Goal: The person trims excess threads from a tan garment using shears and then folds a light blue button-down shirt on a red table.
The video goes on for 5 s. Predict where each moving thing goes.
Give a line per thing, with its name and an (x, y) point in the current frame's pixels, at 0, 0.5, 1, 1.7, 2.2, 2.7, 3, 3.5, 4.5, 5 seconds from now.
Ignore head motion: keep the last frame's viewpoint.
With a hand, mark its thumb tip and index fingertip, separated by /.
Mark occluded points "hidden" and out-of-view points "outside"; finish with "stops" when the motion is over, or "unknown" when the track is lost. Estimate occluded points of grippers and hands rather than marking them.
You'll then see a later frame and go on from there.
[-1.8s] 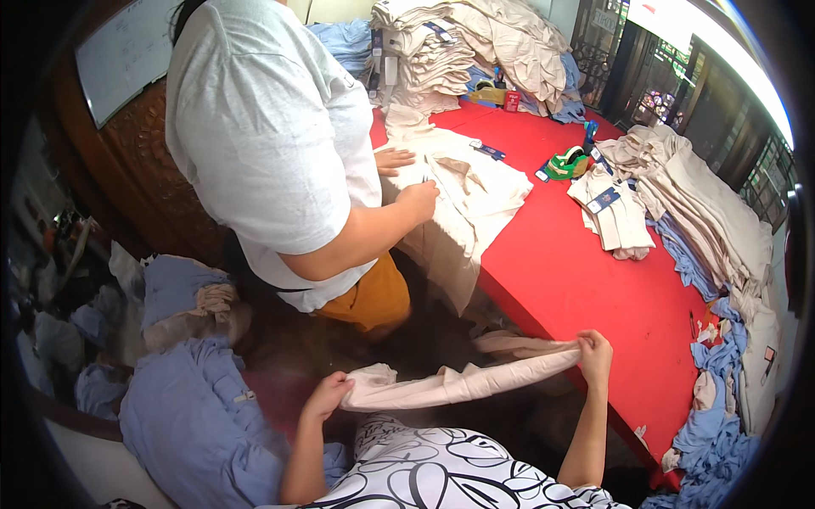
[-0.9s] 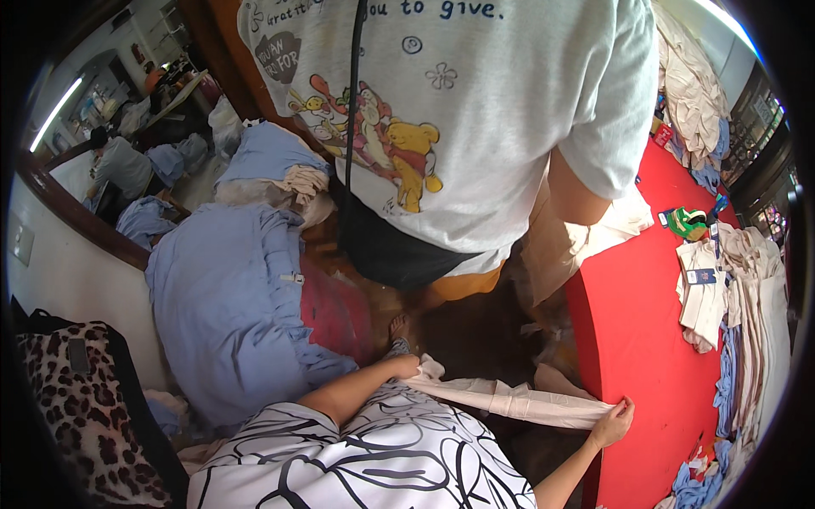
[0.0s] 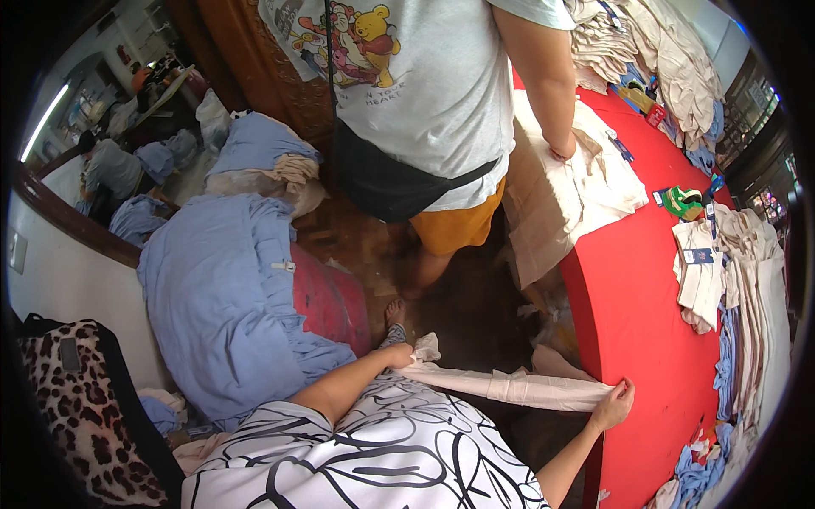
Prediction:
tan shirt: (503, 387) (510, 384) (471, 330) (473, 386) (477, 421) (475, 411) (477, 402) (456, 393) (464, 465) (460, 477)
left hand: (412, 363)/(406, 359) (416, 350)/(410, 351) (407, 315)/(410, 319) (429, 429)/(421, 425) (446, 472)/(441, 470) (446, 449)/(438, 450) (434, 429)/(428, 424) (406, 374)/(405, 368) (451, 392)/(459, 386) (446, 427)/(453, 422)
right hand: (625, 384)/(626, 380) (626, 384)/(625, 379) (540, 343)/(535, 334) (533, 350)/(525, 348) (528, 359)/(527, 354) (529, 355)/(533, 353) (526, 362)/(529, 361) (493, 410)/(493, 408) outside outside

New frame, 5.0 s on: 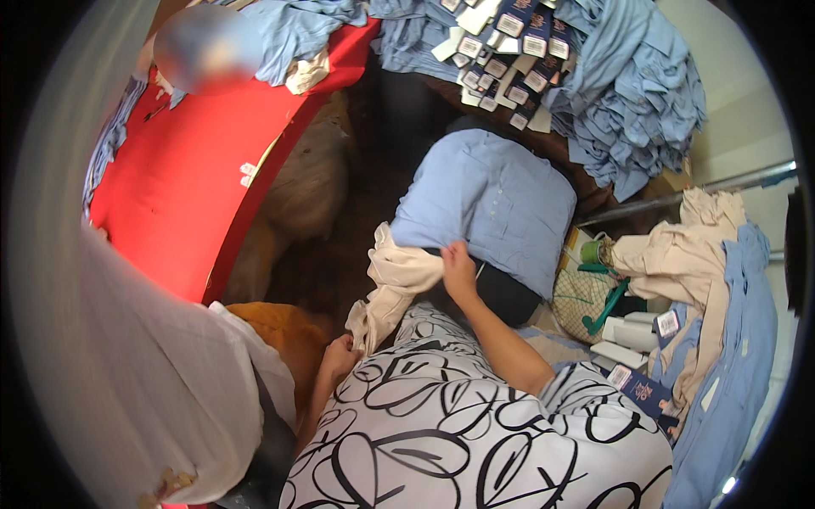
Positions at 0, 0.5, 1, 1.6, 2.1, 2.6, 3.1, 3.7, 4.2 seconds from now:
tan shirt: (388, 286) (394, 301) (414, 284) (375, 277) (414, 313) (415, 306) (394, 267) (352, 324) (83, 210)
light blue button-down shirt: (484, 210) (489, 210) (498, 211) (479, 220) (479, 243) (482, 234) (482, 232) (474, 232) (474, 232)
left hand: (362, 352)/(355, 346) (363, 311)/(357, 304) (370, 227)/(361, 227) (314, 212)/(313, 215) (358, 281)/(350, 287) (414, 276)/(409, 249) (440, 310)/(441, 278) (243, 340)/(241, 324) (52, 361)/(52, 357)
right hand: (444, 248)/(450, 249) (446, 271)/(452, 277) (520, 280)/(503, 291) (488, 287)/(476, 295) (522, 325)/(511, 332) (495, 313)/(492, 324) (440, 280)/(443, 287) (446, 272)/(445, 285) unknown

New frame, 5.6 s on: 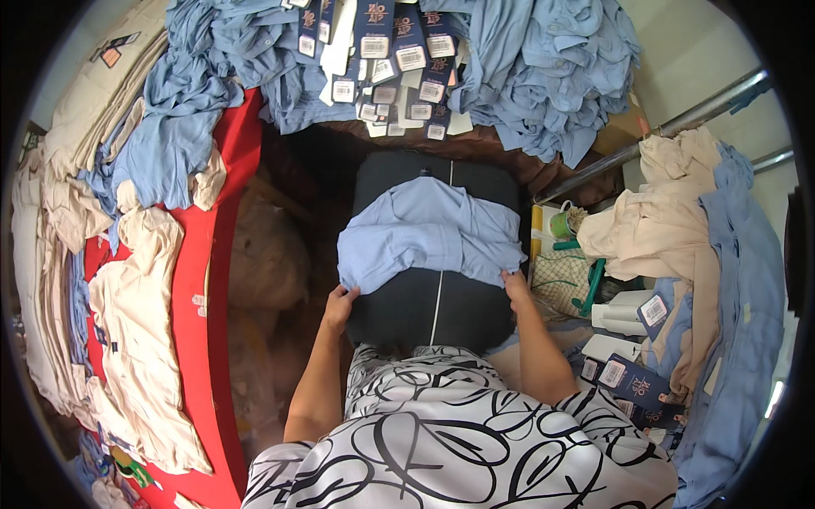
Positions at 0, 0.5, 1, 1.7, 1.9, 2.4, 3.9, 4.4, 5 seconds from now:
tan shirt: (143, 337) (143, 337) (143, 337) (143, 337) (143, 337) (143, 337) (419, 185) (403, 205) (403, 205)
light blue button-down shirt: (430, 235) (355, 212) (287, 310) (398, 307) (391, 315) (355, 352) (403, 348) (400, 326) (175, 429)
left hand: (356, 288)/(357, 286) (174, 187)/(185, 197) (125, 205)/(130, 182) (328, 365)/(320, 359) (339, 389)/(336, 384) (207, 449)/(210, 450) (241, 246)/(257, 250) (351, 333)/(342, 330) (137, 475)/(131, 476)
right hand: (502, 268)/(508, 263) (564, 149)/(560, 157) (661, 129)/(651, 135) (469, 305)/(484, 291) (448, 300)/(459, 279) (375, 291)/(376, 276) (597, 191)/(598, 193) (453, 345)/(458, 330) (132, 304)/(121, 274)

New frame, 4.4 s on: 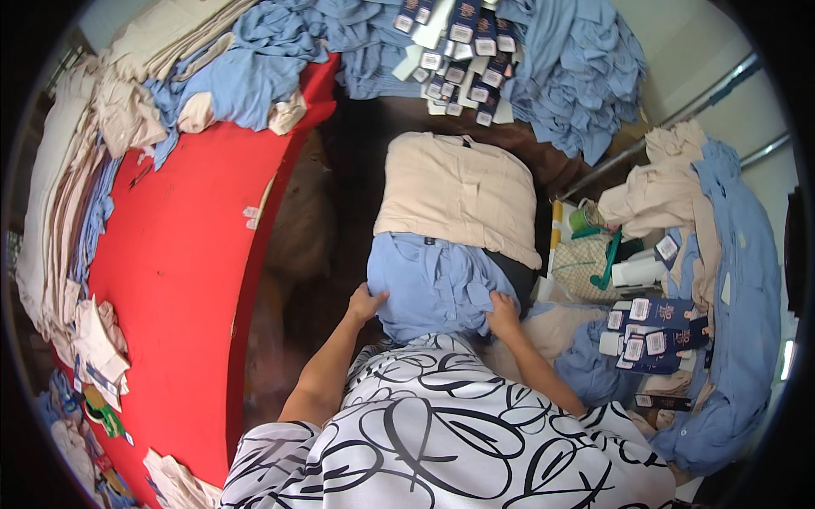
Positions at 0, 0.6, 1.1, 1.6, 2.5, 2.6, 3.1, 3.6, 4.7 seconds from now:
light blue button-down shirt: (436, 286) (192, 320) (181, 277) (90, 256) (180, 303) (189, 307) (187, 312) (187, 312) (182, 352)
left hand: (381, 295)/(370, 294) (111, 389)/(101, 390) (198, 391)/(185, 397) unknown
right hand: (482, 314)/(487, 299) (229, 140)/(222, 119) (265, 148)/(269, 147) (127, 31)/(127, 38) (267, 159)/(267, 156) (288, 164)/(287, 160) (208, 224)/(202, 225) (178, 294)/(169, 299) (155, 339)/(135, 330)

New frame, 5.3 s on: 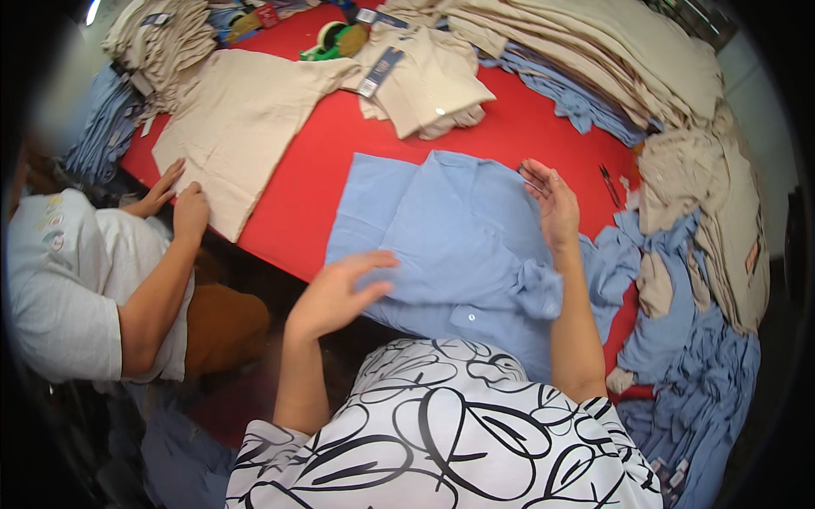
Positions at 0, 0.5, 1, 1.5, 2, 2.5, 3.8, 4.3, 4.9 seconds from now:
light blue button-down shirt: (465, 248) (486, 267) (478, 267) (502, 270) (515, 270) (541, 274) (511, 286) (526, 261) (488, 227)
left hand: (390, 292)/(394, 266) (396, 240)/(406, 217) (368, 230)/(373, 205) (406, 242)/(419, 210) (549, 282)/(561, 243) (554, 270)/(560, 223) (255, 265)/(260, 257) (346, 87)/(328, 66) (379, 210)/(375, 187)
right hand: (551, 171)/(530, 164) (548, 302)/(557, 291) (583, 304)/(586, 288) (588, 297)/(586, 271) (681, 297)/(692, 281) (689, 314)/(695, 303) (609, 343)/(609, 339) (676, 216)/(671, 201) (564, 298)/(570, 283)

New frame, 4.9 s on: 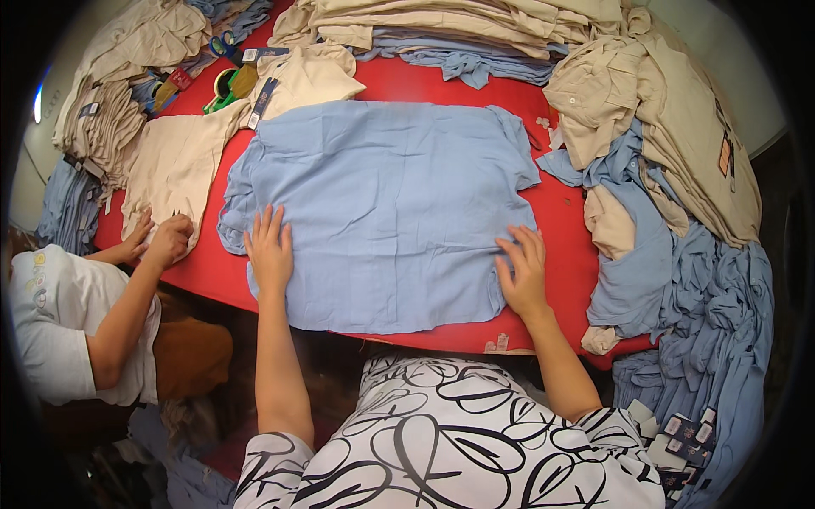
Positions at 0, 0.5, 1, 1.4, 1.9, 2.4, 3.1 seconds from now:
light blue button-down shirt: (388, 214) (402, 223) (382, 223) (374, 223) (366, 230) (371, 188) (391, 198)
left hand: (288, 229)/(280, 209) (244, 293)/(239, 296) (239, 302)/(236, 306) (257, 284)/(244, 284) (234, 302)/(246, 310) (215, 156)/(234, 132) (287, 249)/(272, 219)
right hand: (496, 263)/(498, 246) (563, 311)/(564, 311) (559, 276)/(566, 280) (555, 265)/(565, 273) (579, 289)/(583, 284) (542, 155)/(574, 123) (512, 257)/(525, 232)

